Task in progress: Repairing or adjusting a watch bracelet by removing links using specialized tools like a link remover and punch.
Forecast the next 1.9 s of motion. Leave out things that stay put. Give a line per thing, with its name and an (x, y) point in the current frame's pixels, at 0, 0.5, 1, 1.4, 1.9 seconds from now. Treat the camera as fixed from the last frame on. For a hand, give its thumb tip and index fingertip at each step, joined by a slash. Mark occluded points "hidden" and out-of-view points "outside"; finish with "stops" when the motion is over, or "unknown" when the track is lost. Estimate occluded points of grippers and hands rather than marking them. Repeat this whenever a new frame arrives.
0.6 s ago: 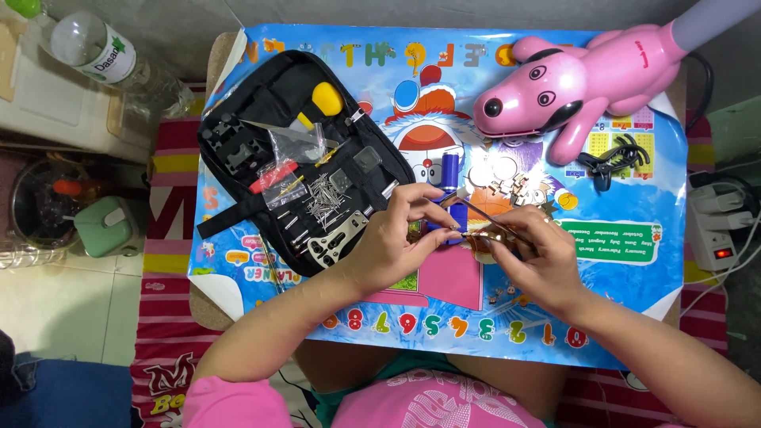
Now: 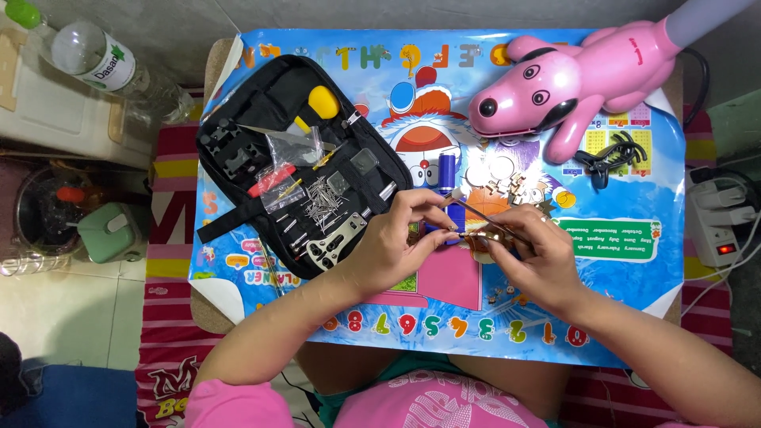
metal tweezers with cotton tip: (492, 221) (491, 220) (517, 274) (505, 256) (514, 256)
left hand: (449, 229)/(441, 198) (449, 232)/(447, 206) (451, 248)/(447, 217) (453, 246)/(448, 207) (451, 245)/(449, 206)
right hand: (489, 234)/(487, 218) (488, 235)/(489, 218) (558, 288)/(553, 276) (552, 274)/(538, 262) (555, 272)/(549, 262)

